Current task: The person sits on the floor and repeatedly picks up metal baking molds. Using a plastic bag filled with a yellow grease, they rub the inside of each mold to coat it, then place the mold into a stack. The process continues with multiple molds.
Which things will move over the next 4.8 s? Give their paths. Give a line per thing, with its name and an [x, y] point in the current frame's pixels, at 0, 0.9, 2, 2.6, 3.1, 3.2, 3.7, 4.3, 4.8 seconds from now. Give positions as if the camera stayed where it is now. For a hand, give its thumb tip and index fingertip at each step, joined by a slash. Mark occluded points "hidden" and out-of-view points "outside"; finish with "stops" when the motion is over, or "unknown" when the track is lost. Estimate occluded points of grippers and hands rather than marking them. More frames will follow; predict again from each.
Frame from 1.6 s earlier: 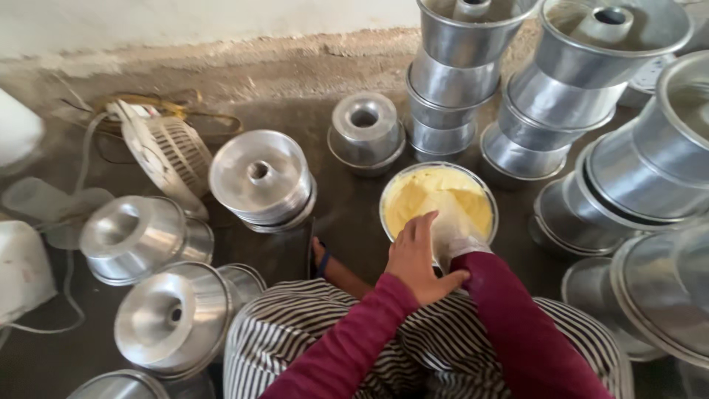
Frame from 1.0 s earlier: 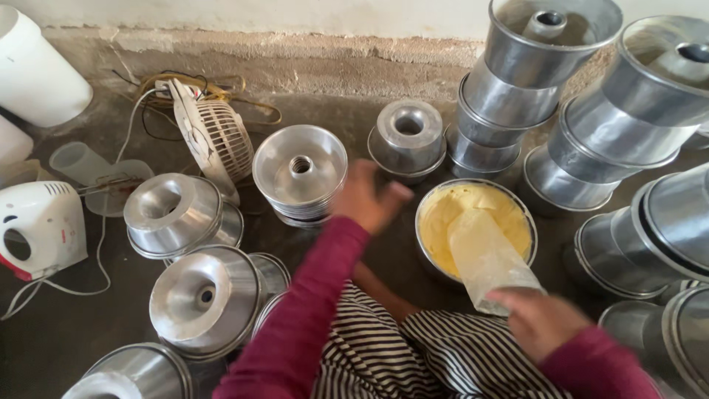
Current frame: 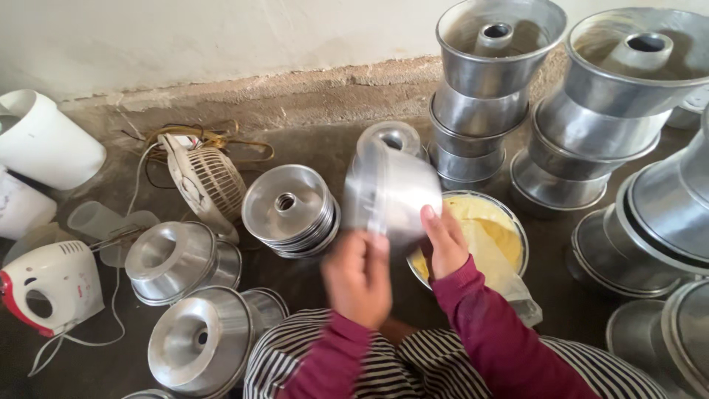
aluminum tube cake mold: [403, 197] [449, 199] [485, 217] [495, 223] [503, 225] [503, 216] [448, 201] [488, 199] [542, 168]
aluminum tube cake mold: [363, 197] [404, 199] [423, 223] [429, 228] [432, 228] [434, 222] [404, 194] [407, 191] [273, 183]
left hand: [374, 237]/[371, 241] [415, 243]/[412, 242] [416, 271]/[400, 227] [467, 337]/[413, 233] [472, 331]/[417, 232] [473, 328]/[423, 228] [408, 228]/[413, 243] [348, 222]/[362, 226] [293, 206]/[287, 199]
right hand: [434, 209]/[419, 197] [467, 228]/[458, 204] [524, 251]/[479, 223] [532, 230]/[488, 220] [542, 232]/[500, 220] [528, 237]/[499, 227] [452, 246]/[446, 218] [517, 224]/[506, 194] [608, 204]/[582, 171]

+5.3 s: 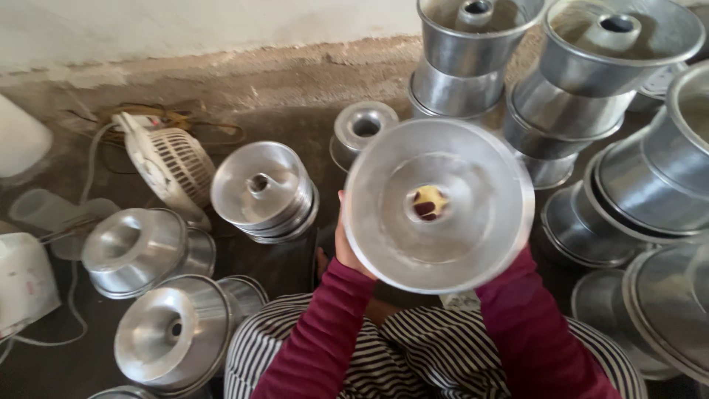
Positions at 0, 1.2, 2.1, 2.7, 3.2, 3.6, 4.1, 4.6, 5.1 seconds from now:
clear plastic greasing bag: [459, 300] [471, 233] [489, 217] [471, 245] [451, 291] [475, 259] [454, 288] [452, 254] [425, 273]
aluminum tube cake mold: [438, 205] [334, 183] [344, 193] [421, 243] [404, 243] [432, 242] [402, 243] [390, 211] [365, 217]
left hand: [352, 197]/[388, 185] [266, 200]/[288, 173] [294, 199]/[311, 183] [398, 239]/[396, 227] [402, 239]/[412, 230] [411, 246]/[413, 232] [404, 239]/[414, 233] [360, 216]/[364, 207] [338, 199]/[345, 200]
right hand: [497, 179]/[467, 164] [447, 221]/[440, 200] [477, 192]/[467, 169] [411, 237]/[403, 206] [410, 265]/[401, 232] [416, 249]/[411, 216] [407, 271]/[403, 238] [420, 251]/[422, 211] [391, 267]/[386, 230]

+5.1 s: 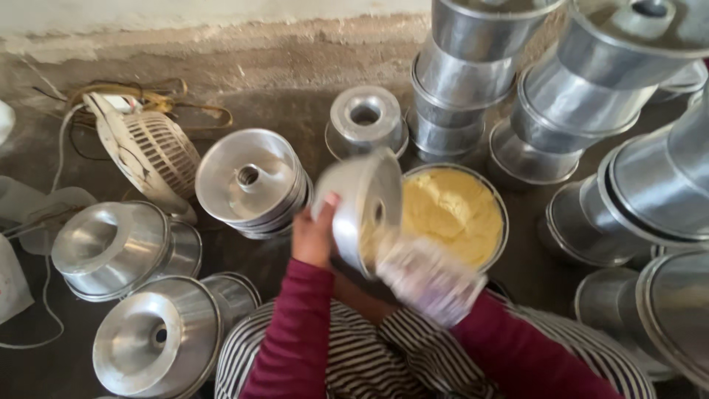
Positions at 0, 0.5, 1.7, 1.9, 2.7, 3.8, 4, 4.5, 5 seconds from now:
clear plastic greasing bag: [428, 277] [480, 221] [441, 288] [449, 285] [443, 301] [517, 232] [490, 237] [472, 245] [464, 260]
aluminum tube cake mold: [360, 213] [335, 187] [400, 223] [395, 208] [380, 211] [398, 251] [396, 237] [353, 199] [400, 248]
left hand: [332, 194]/[338, 195] [280, 190]/[299, 170] [348, 206]/[352, 193] [366, 218]/[370, 206] [357, 215]/[370, 204] [334, 206]/[363, 203] [322, 207]/[356, 197] [347, 211]/[349, 202] [367, 212]/[384, 224]
right hand: [389, 270]/[385, 230] [451, 211]/[456, 190] [387, 270]/[383, 232] [402, 272]/[399, 233] [398, 286]/[388, 249] [488, 200]/[455, 185] [438, 214]/[422, 194] [451, 224]/[434, 195] [410, 251]/[381, 223]

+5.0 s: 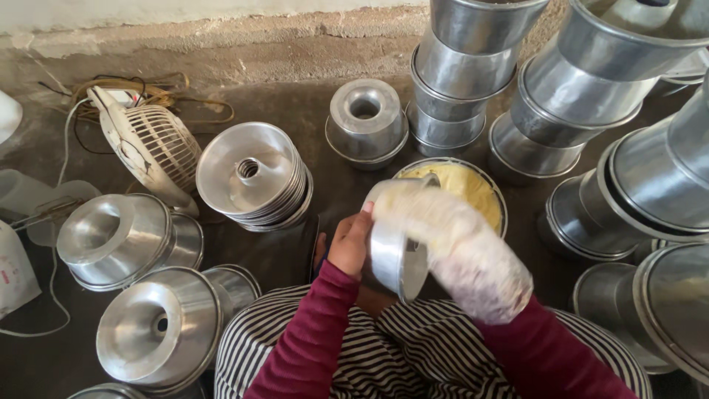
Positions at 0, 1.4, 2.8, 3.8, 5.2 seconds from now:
clear plastic greasing bag: [460, 249] [617, 233] [572, 207] [503, 206] [460, 262]
aluminum tube cake mold: [399, 241] [364, 77] [363, 85] stops
aluminum tube cake mold: [247, 168] [247, 168] [254, 155] [270, 106] [388, 185]
left hand: [367, 205]/[384, 218] [305, 90]/[316, 90] [214, 146]/[204, 154] [264, 164]/[260, 154] [385, 198]/[386, 188]
right hand: [406, 240]/[378, 213] [633, 190]/[615, 163] [579, 153]/[547, 133] [472, 185]/[464, 169] [413, 255]/[413, 222]

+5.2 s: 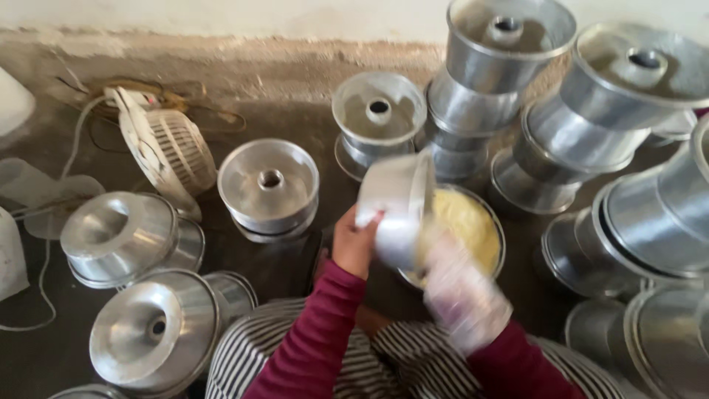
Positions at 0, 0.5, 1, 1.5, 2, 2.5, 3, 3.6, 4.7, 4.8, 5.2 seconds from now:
clear plastic greasing bag: [462, 288] [470, 295] [451, 306] [495, 262] [441, 323] [476, 270] [436, 267] [461, 271] [458, 303] [473, 302] [529, 275]
aluminum tube cake mold: [395, 208] [415, 212] [398, 220] [426, 209] [399, 222] [396, 212] [382, 251] [354, 202] [416, 254] [434, 255] [458, 262]
left hand: [390, 221]/[392, 211] [402, 244]/[402, 223] [384, 219]/[394, 216] [412, 247]/[406, 222] [381, 227]/[386, 225] [390, 238]/[398, 225] [355, 213]/[366, 224] [288, 190]/[318, 177] [412, 242]/[426, 242] [419, 260]/[420, 242] [449, 280]/[441, 243]
right hand: [417, 278]/[419, 245] [431, 280]/[436, 246] [419, 292]/[418, 257] [442, 266]/[450, 228] [414, 294]/[411, 257] [428, 271]/[431, 232] [409, 258]/[407, 224] [427, 266]/[418, 238] [429, 262]/[415, 240] [432, 261]/[418, 237] [448, 250]/[433, 230]

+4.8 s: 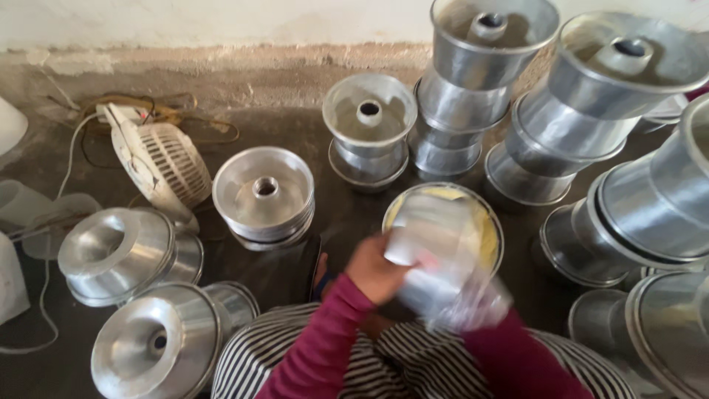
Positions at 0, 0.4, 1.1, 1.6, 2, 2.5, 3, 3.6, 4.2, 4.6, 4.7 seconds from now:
clear plastic greasing bag: [474, 297] [527, 267] [521, 276] [488, 300] [484, 304] [463, 295] [435, 295] [438, 286] [552, 247] [561, 246] [566, 242]
aluminum tube cake mold: [432, 253] [455, 258] [451, 269] [435, 258] [427, 258] [424, 267] [387, 232] [376, 202] [370, 88] [374, 94] [374, 94]
left hand: [417, 258]/[417, 240] [448, 277]/[438, 240] [443, 282]/[419, 257] [426, 251]/[430, 248] [429, 256]/[428, 244] [415, 246]/[411, 234] [353, 222]/[368, 220] [385, 219]/[362, 195] [401, 125]/[380, 79] [378, 94]/[352, 50] [277, 80]/[254, 57]
right hand: [431, 258]/[416, 236] [445, 246]/[430, 228] [449, 251]/[431, 233] [447, 253]/[430, 233] [441, 261]/[426, 239] [428, 265]/[413, 243] [418, 283]/[401, 259] [421, 264]/[403, 247] [522, 214]/[507, 202] [528, 207]/[512, 196] [519, 208]/[504, 199]

